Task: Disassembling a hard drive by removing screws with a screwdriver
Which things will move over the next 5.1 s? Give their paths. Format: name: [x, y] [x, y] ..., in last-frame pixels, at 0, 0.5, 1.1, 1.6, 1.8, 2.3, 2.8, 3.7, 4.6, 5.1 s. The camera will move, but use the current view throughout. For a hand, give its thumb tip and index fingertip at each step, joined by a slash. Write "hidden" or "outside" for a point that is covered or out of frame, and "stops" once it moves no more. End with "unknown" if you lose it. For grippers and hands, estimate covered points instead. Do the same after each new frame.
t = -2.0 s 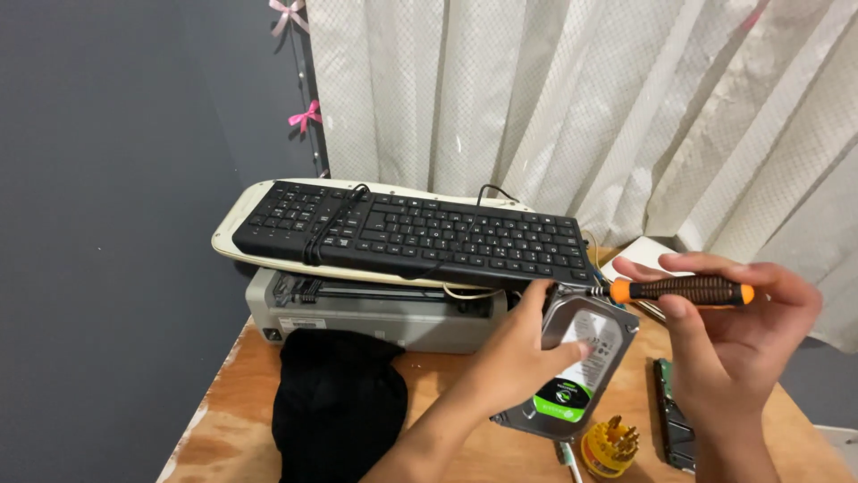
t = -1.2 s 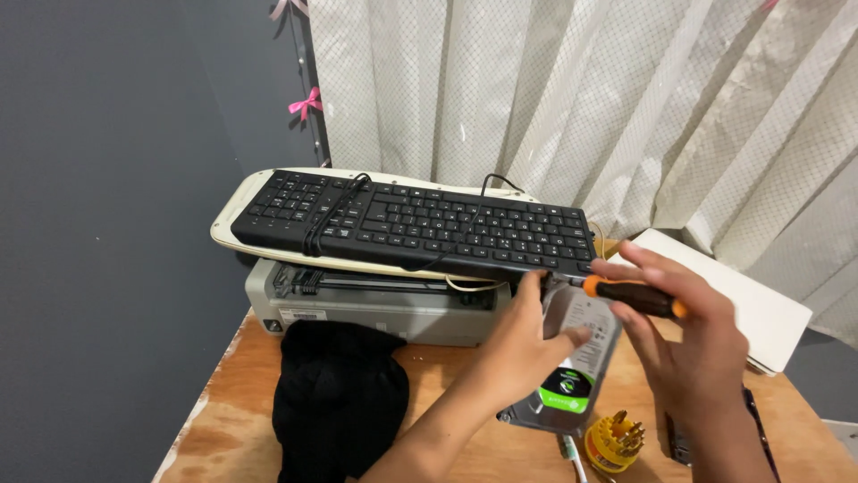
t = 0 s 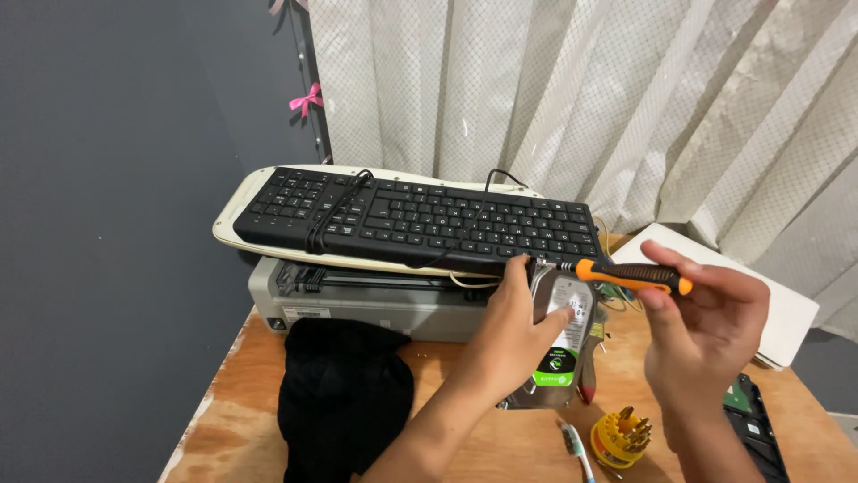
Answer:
silver hard drive with green and white label: [552, 338] [553, 337] [553, 338] [556, 340] [560, 342] [569, 351] [570, 352] [573, 353] stops
orange and black screwdriver: [619, 275] [632, 261] [629, 265] [628, 270] [631, 267] [640, 267] [637, 269] [636, 268] [641, 274] [650, 285]
left hand: [567, 310]/[533, 260] [566, 312]/[529, 259] [565, 311]/[532, 261] [569, 315]/[539, 264] [574, 316]/[539, 267] [581, 326]/[546, 273] [584, 325]/[553, 276] [581, 325]/[551, 269] [585, 331]/[558, 279] [588, 331]/[559, 274]
right hand: [650, 288]/[696, 276] [687, 279]/[688, 255] [668, 284]/[702, 264] [655, 284]/[698, 266] [671, 284]/[703, 257] [677, 278]/[719, 258] [680, 285]/[721, 269] [675, 286]/[713, 264] [673, 282]/[740, 258] [663, 270]/[701, 271]

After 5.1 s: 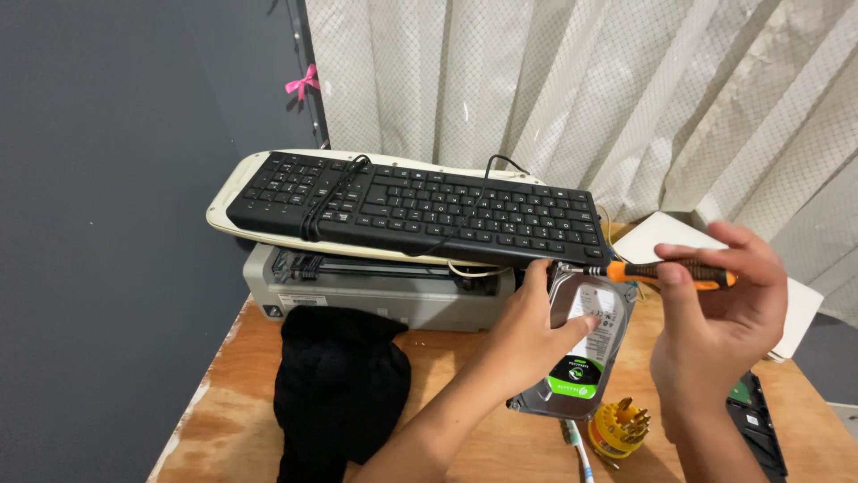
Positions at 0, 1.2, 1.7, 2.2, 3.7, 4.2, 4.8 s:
silver hard drive with green and white label: [578, 346] [577, 353] [550, 369] [525, 403] [538, 415] [548, 426] [546, 426]
orange and black screwdriver: [657, 274] [628, 288] hidden hidden [617, 292] [598, 303] [592, 304]
left hand: [591, 321]/[562, 262] [595, 333]/[577, 280] [557, 337]/[544, 322] [554, 382]/[538, 309] [560, 387]/[533, 355] [568, 392]/[551, 359] [565, 391]/[549, 352]
right hand: [670, 259]/[711, 260] [590, 288]/[592, 276] [571, 290]/[573, 294] [557, 322]/[558, 318] [635, 278]/[630, 259] [618, 291]/[625, 277] [614, 292]/[618, 278]

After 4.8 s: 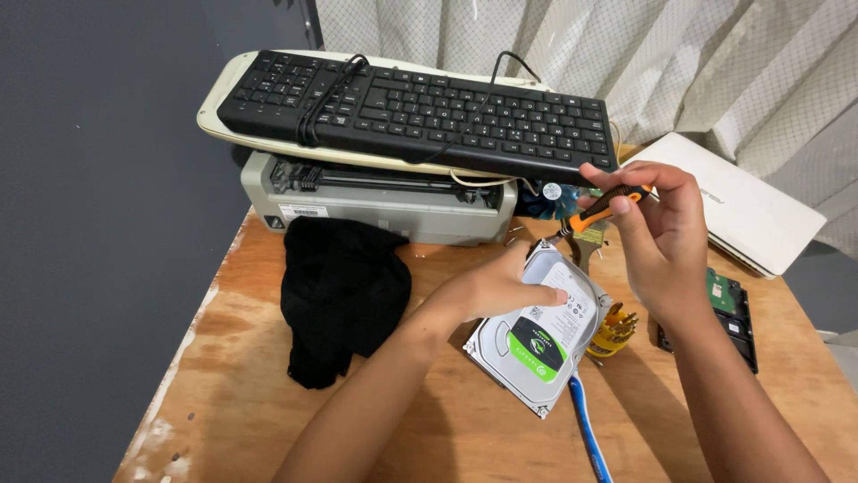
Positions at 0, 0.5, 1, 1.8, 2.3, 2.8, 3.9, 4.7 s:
silver hard drive with green and white label: [540, 330] [540, 330] [542, 336] [542, 336] [541, 336] [543, 337] [515, 338] [508, 347]
orange and black screwdriver: [598, 211] [588, 214] [584, 218] [588, 217] [583, 215] [593, 206] [562, 247] [569, 249]
left hand: [561, 297]/[548, 264] [563, 299]/[556, 258] [573, 310]/[545, 272] [569, 313]/[544, 273] [567, 311]/[546, 272] [573, 307]/[550, 277] [551, 323]/[524, 290] [536, 332]/[512, 286]
right hand: [622, 198]/[628, 183] [597, 215]/[615, 180] [586, 202]/[629, 188] [587, 199]/[630, 188] [588, 201]/[609, 180] [606, 199]/[630, 168] [538, 266]/[533, 257] [560, 261]/[565, 249]

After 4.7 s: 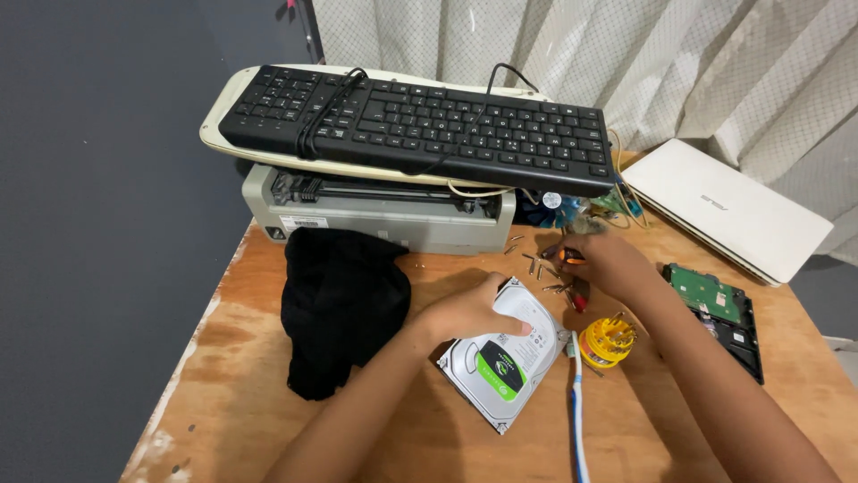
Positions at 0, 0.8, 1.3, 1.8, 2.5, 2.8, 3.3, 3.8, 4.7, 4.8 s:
silver hard drive with green and white label: [504, 356] [501, 356] [499, 349] [499, 349] [499, 349] [499, 349] [500, 360] [513, 283] [495, 341] [499, 340]
orange and black screwdriver: [567, 256] [612, 265] [633, 263] [630, 255] [633, 239] [643, 265] [677, 270] [701, 301] [736, 294] [724, 293]
left hand: [531, 341]/[508, 294] [559, 374]/[518, 275] unknown
right hand: [558, 268]/[563, 256] [589, 276]/[586, 269] [608, 273]/[607, 267] [605, 268]/[602, 261] [631, 247]/[620, 233] [650, 283]/[652, 237] [686, 278]/[705, 245] [683, 321]/[688, 278] [742, 297]/[752, 245] [726, 297]/[742, 246]

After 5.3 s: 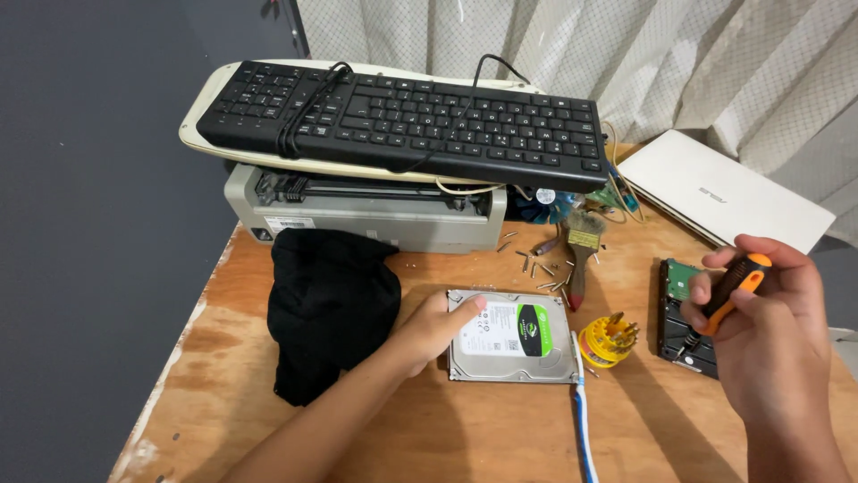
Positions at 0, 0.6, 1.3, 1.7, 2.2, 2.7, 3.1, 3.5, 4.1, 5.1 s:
orange and black screwdriver: [729, 295] [730, 295] [589, 266] [539, 267] [532, 269] [533, 270] [523, 273] [527, 266] [535, 267] [533, 258]
left hand: [482, 301]/[483, 314] [500, 407]/[474, 288] [485, 402]/[480, 299] [503, 398]/[501, 303] [504, 396]/[501, 301] [505, 395]/[501, 302] [507, 382]/[500, 298] [510, 263]/[520, 241] [540, 285]/[526, 251] [538, 280]/[532, 241]
right hand: [733, 297]/[749, 248] [734, 297]/[749, 248] [593, 277]/[599, 240] [533, 271]/[546, 246] [530, 271]/[541, 246] [531, 272]/[542, 247] [520, 276]/[526, 249] [527, 265]/[529, 240] [531, 271]/[532, 245] [531, 264]/[519, 237]

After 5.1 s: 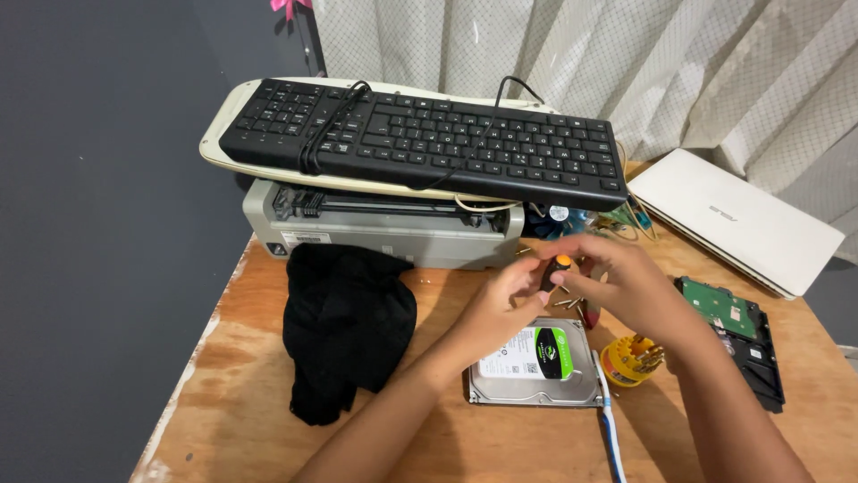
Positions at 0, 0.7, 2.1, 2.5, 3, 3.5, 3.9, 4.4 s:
orange and black screwdriver: [554, 275] [551, 276] [547, 284] [559, 277] [753, 221] [650, 260] [611, 289] [608, 290]
left hand: [559, 297]/[551, 257] [551, 298]/[536, 267] [526, 320]/[527, 315] [527, 314]/[526, 319] [569, 278]/[573, 279] [567, 315]/[567, 316] [575, 337]/[569, 324] [575, 331]/[571, 316]
right hand: [553, 280]/[540, 253] [553, 287]/[551, 250] [549, 298]/[536, 263] [566, 283]/[549, 260] [768, 237]/[780, 183] [666, 270]/[668, 234] [612, 297]/[623, 263] [613, 300]/[620, 266]

